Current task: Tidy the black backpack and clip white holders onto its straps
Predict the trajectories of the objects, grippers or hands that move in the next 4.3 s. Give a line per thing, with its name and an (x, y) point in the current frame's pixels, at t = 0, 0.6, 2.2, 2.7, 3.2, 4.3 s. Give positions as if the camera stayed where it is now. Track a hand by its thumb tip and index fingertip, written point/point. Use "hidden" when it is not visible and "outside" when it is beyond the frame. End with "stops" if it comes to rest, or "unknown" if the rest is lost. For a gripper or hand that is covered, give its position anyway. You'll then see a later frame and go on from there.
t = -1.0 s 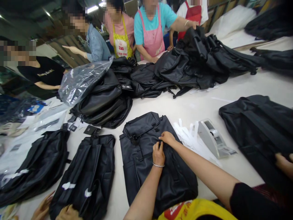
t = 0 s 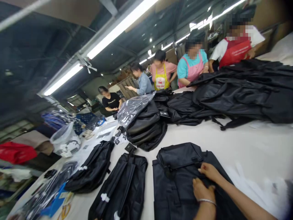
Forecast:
black backpack with top flap: (190, 186) (200, 212) (204, 216) (204, 211) (205, 211) (208, 210)
right hand: (199, 169)/(203, 171) (203, 167)/(206, 170) (204, 166)/(203, 165) (206, 169)/(205, 165) (203, 170)/(203, 169) (209, 175)/(207, 173)

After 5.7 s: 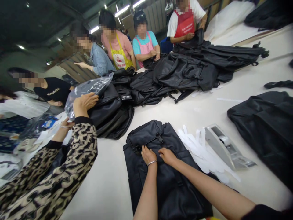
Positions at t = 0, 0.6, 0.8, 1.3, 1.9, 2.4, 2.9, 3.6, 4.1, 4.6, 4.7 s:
black backpack with top flap: (163, 171) (158, 181) (157, 190) (150, 203) (154, 199) (146, 219) outside (145, 203) (143, 211) (157, 191) (160, 187)
left hand: (149, 149)/(146, 145) (166, 174)/(167, 182) (168, 219)/outside (138, 204)/(142, 198) (160, 179)/(162, 184) unknown
right hand: (161, 154)/(159, 152) (158, 154)/(155, 159) (151, 169)/(149, 173) (153, 190)/(152, 197) (159, 202)/(161, 208) (153, 206)/(154, 214) outside outside outside outside (169, 212)/(166, 196)

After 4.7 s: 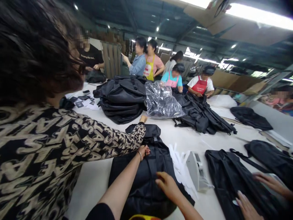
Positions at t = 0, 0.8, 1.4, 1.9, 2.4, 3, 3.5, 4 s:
black backpack with top flap: (146, 172) (146, 150) (146, 151) (146, 165) (145, 162) (146, 157) (145, 135) (145, 136)
left hand: (148, 145)/(149, 148) (140, 140)/(140, 138) (139, 137)/(137, 132) (147, 144)/(150, 149) unknown
right hand: (157, 181)/(155, 173) (147, 157)/(146, 156) (153, 152)/(151, 156) (143, 163)/(142, 167) (147, 158)/(147, 164) (159, 151)/(161, 154) (140, 131)/(138, 130) (144, 140)/(140, 140)

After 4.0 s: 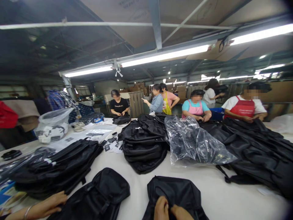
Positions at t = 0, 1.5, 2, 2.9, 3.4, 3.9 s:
black backpack with top flap: (175, 205) outside outside outside outside outside
left hand: (165, 208)/(169, 205) outside (156, 217)/(155, 208) (151, 205)/(151, 200) (159, 209)/(159, 208) (156, 195)/(158, 203)

